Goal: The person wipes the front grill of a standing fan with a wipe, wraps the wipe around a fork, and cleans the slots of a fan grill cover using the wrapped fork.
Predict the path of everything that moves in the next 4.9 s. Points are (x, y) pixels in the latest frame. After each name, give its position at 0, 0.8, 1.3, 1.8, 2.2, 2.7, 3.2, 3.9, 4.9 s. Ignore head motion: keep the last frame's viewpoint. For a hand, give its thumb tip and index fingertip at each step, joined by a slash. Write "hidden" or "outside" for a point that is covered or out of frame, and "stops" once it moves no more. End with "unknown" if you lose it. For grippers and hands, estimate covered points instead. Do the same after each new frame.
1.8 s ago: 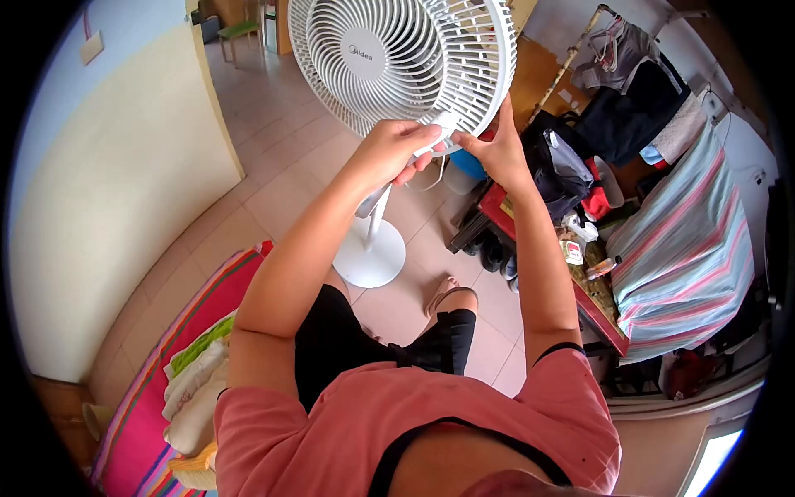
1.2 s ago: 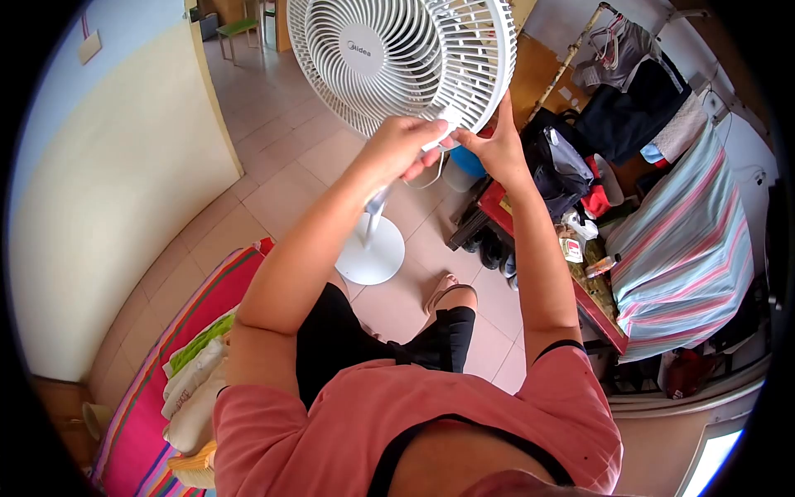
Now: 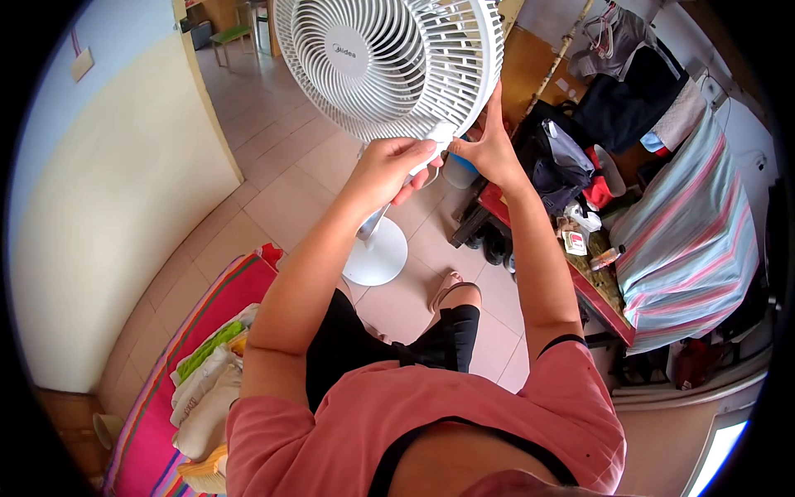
white wipe: (439, 135) (448, 127) (412, 149) (430, 126) (421, 117) (416, 120) (429, 138) (431, 136) (411, 121)
metal fork: (389, 199) (405, 190) (363, 209) (382, 186) (376, 175) (370, 175) (379, 198) (383, 193) (376, 194)
left hand: (433, 143)/(435, 168) (451, 131)/(450, 153) (402, 154)/(406, 174) (426, 130)/(428, 150) (417, 118)/(421, 137) (408, 125)/(411, 146) (422, 146)/(424, 166) (427, 141)/(426, 161) (408, 131)/(412, 150)

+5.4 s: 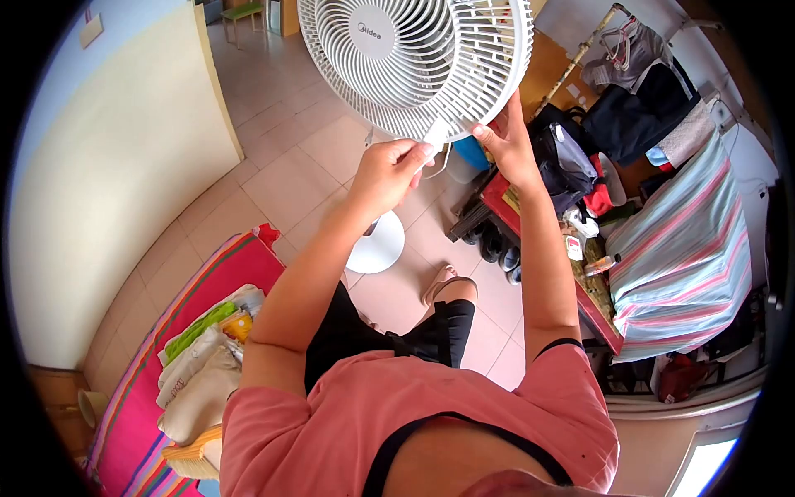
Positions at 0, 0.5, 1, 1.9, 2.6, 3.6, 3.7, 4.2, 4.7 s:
white wipe: (436, 134) (439, 127) (432, 113) (430, 118) (430, 146) (435, 128) (433, 131) (422, 131) (433, 127)
metal fork: (391, 199) (390, 190) (383, 161) (383, 161) (381, 201) hidden hidden hidden hidden
left hand: (428, 146)/(429, 167) (433, 137)/(431, 156) (432, 113)/(429, 131) (425, 122)/(424, 141) (423, 157)/(422, 175) (427, 133)/(423, 149) (422, 142)/(418, 156) (411, 140)/(410, 159) (426, 133)/(419, 148)

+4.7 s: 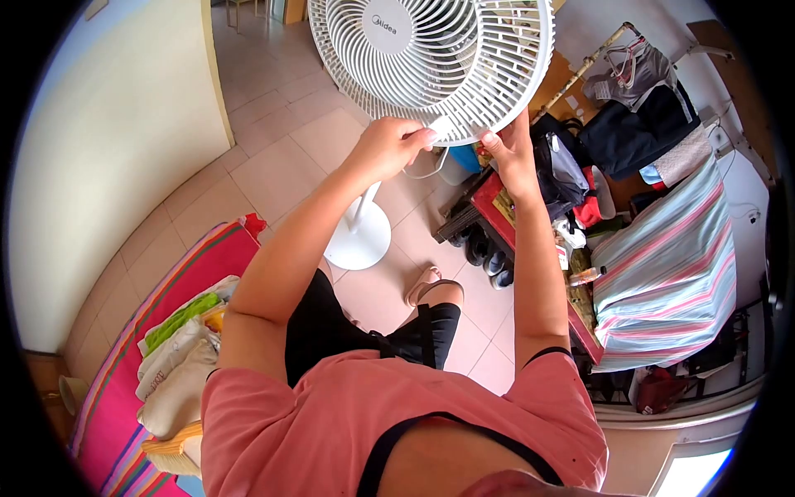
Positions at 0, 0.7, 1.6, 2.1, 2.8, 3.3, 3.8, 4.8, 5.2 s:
white wipe: (439, 128) (427, 121) (421, 135) (386, 140) (413, 233) (413, 218) (407, 228) (397, 249) (401, 243)
left hand: (431, 133)/(422, 149) (418, 121)/(413, 134) (407, 147)/(406, 157) (377, 148)/(377, 166) (410, 247)/(427, 243) (414, 237)/(425, 231) (392, 236)/(391, 228) (363, 222)/(368, 218) (357, 223)/(377, 218)
right hand: (481, 131)/(515, 85) (482, 131)/(514, 86) (481, 130)/(502, 88) (484, 131)/(505, 88) (423, 274)/(412, 284) (426, 263)/(408, 275) (422, 275)/(415, 276) (430, 264)/(431, 265) (434, 256)/(432, 245)

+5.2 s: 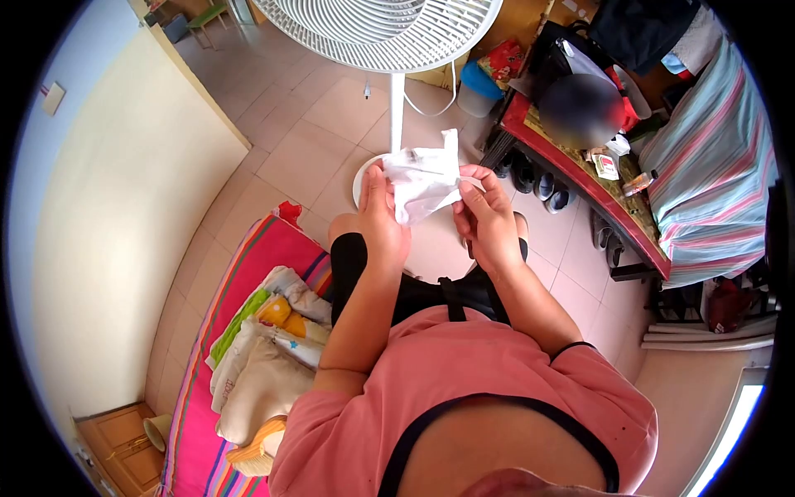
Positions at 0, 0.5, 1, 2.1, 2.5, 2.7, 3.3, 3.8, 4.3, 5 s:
white wipe: (422, 179) (421, 187) (396, 190) (448, 196) (442, 205) (448, 199) (427, 210) (440, 259) (420, 283) (407, 183)
metal fork: (463, 214) (459, 223) (428, 244) (431, 255) hidden hidden hidden (439, 294) (424, 307) (403, 231)
left hand: (368, 170)/(389, 160) (427, 191)/(433, 170) (414, 186)/(420, 175) (434, 197)/(448, 185) (423, 190)/(439, 206) (434, 197)/(446, 222) (415, 198)/(425, 186) (435, 258)/(437, 258) (405, 245)/(418, 242) (406, 190)/(414, 199)
right hand: (463, 184)/(459, 172) (462, 191)/(452, 178) (420, 231)/(424, 205) (477, 172)/(464, 175) (436, 193)/(451, 178) (454, 162)/(454, 165) (438, 200)/(436, 190) (443, 252)/(445, 244) (416, 288)/(408, 299) (469, 247)/(461, 239)

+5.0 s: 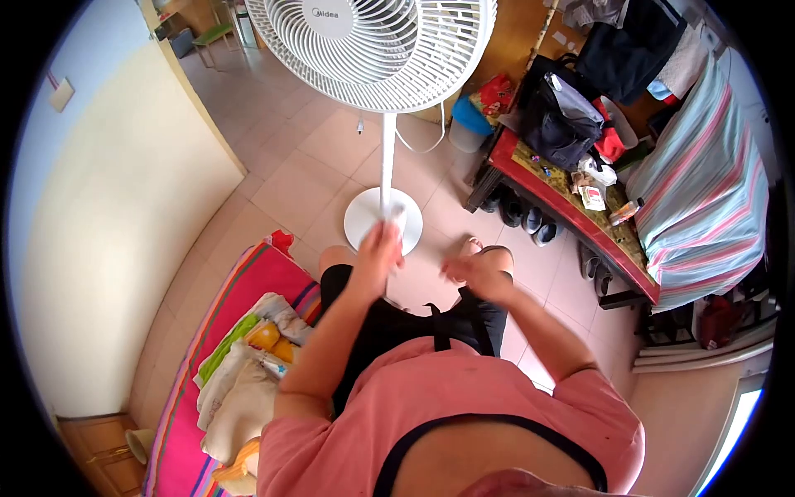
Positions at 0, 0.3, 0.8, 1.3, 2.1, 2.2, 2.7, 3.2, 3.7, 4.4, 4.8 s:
white wipe: (394, 219) (421, 116) (414, 103) (396, 82) (389, 82) (381, 88) (414, 102) (420, 97) (370, 99) (394, 84) (395, 113)
metal fork: (389, 263) hidden hidden hidden (344, 124) (342, 138) hidden hidden hidden hidden hidden
left hand: (392, 226)/(400, 234) (417, 129)/(424, 129) (409, 115)/(413, 125) (391, 86)/(393, 100) (383, 85)/(382, 89) (372, 98)/(373, 100) (408, 107)/(406, 113) (421, 101)/(417, 108) (362, 106)/(365, 119) (394, 82)/(389, 94) (389, 118)/(390, 135)
right hand: (453, 279)/(445, 272) (482, 124)/(490, 100) (455, 51)/(479, 8) (452, 48)/(475, 8) (445, 47)/(470, 5) (444, 47)/(471, 6) stops

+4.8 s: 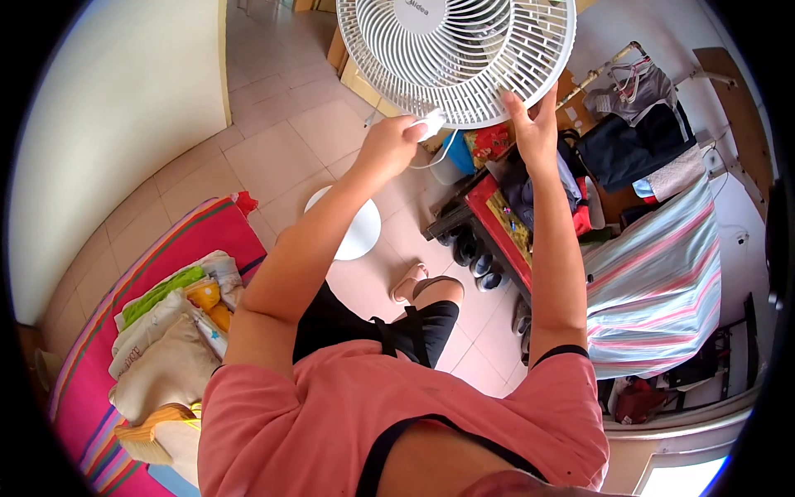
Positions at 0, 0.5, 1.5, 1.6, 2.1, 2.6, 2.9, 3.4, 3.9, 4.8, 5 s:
white wipe: (430, 123) (432, 115) (431, 117) (437, 117) (440, 111) (449, 121) (433, 117) (428, 111) (434, 108) (432, 122) (430, 110)
left hand: (424, 126)/(415, 141) (424, 118)/(416, 124) (423, 117)/(413, 125) (429, 117)/(418, 125) (444, 114)/(432, 117) (452, 122)/(440, 124) (424, 120)/(411, 124) (420, 113)/(408, 119) (435, 107)/(425, 112) (429, 122)/(416, 129) (436, 108)/(422, 116)

